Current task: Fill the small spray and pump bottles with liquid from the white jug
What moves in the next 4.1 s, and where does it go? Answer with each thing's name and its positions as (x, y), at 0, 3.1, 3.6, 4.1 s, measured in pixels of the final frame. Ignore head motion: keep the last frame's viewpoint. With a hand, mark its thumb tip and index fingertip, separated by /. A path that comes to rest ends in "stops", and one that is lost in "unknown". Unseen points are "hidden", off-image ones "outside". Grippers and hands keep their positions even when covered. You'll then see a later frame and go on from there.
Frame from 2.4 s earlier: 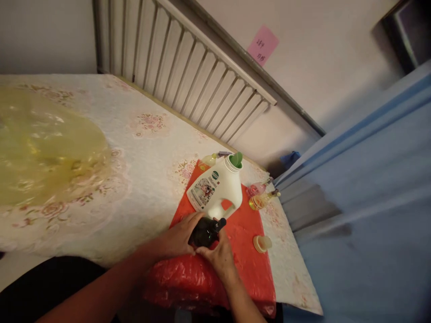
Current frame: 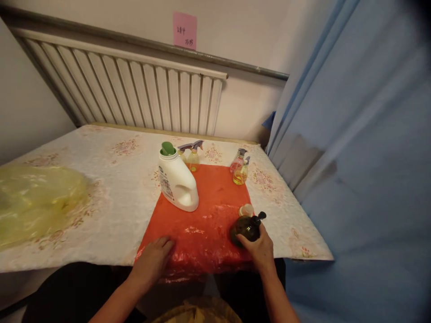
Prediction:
dark green pump bottle: (247, 230) (222, 165) stops
clear yellow spray bottle: (193, 161) (206, 163) (217, 208) (189, 254)
grey trigger spray head with tube: (197, 145) (214, 148) (233, 187) (199, 228)
right hand: (240, 233)/(253, 219) (206, 164)/(211, 156) (217, 209)/(223, 197) (193, 266)/(192, 244)

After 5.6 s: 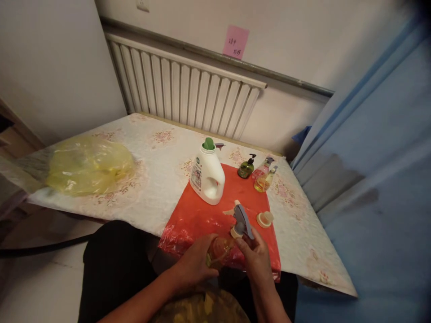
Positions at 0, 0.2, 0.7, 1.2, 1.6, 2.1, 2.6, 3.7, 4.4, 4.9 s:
clear yellow spray bottle: (220, 249) (216, 250) (216, 251) (203, 236) (196, 207) stops
grey trigger spray head with tube: (240, 222) (258, 214) (264, 216) (290, 196) (249, 186) (235, 192) stops
left hand: (214, 274)/(219, 238) (211, 271)/(215, 236) (210, 271)/(215, 236) (202, 251)/(205, 222) (199, 216)/(197, 197) (197, 211)/(199, 193) (197, 213)/(199, 195) (196, 212)/(199, 194) stops
right hand: (236, 236)/(236, 226) (249, 226)/(251, 216) (253, 227)/(256, 216) (280, 204)/(286, 199) (245, 191)/(246, 187) (233, 191)/(231, 187) (244, 246)/(235, 230) (244, 231)/(245, 233) (245, 230)/(242, 229) (226, 193)/(231, 186)

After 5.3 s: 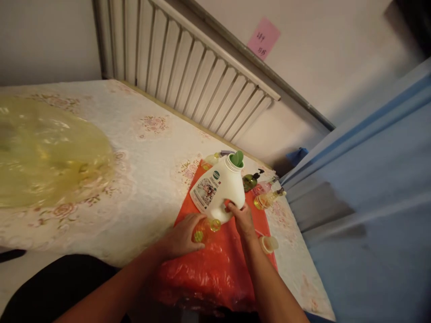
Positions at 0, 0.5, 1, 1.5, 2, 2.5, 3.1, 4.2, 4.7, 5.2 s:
white jug with green spout: (218, 188) (214, 181) (251, 166) (277, 231) (287, 260) (285, 268) (285, 267) (288, 261) stops
right hand: (228, 203)/(229, 203) (226, 187)/(230, 190) (268, 172)/(273, 179) (291, 220)/(292, 216) (294, 250)/(288, 226) (289, 257)/(280, 232) (290, 256)/(278, 232) (297, 250)/(278, 226) (297, 248)/(278, 225) (294, 246)/(278, 222)

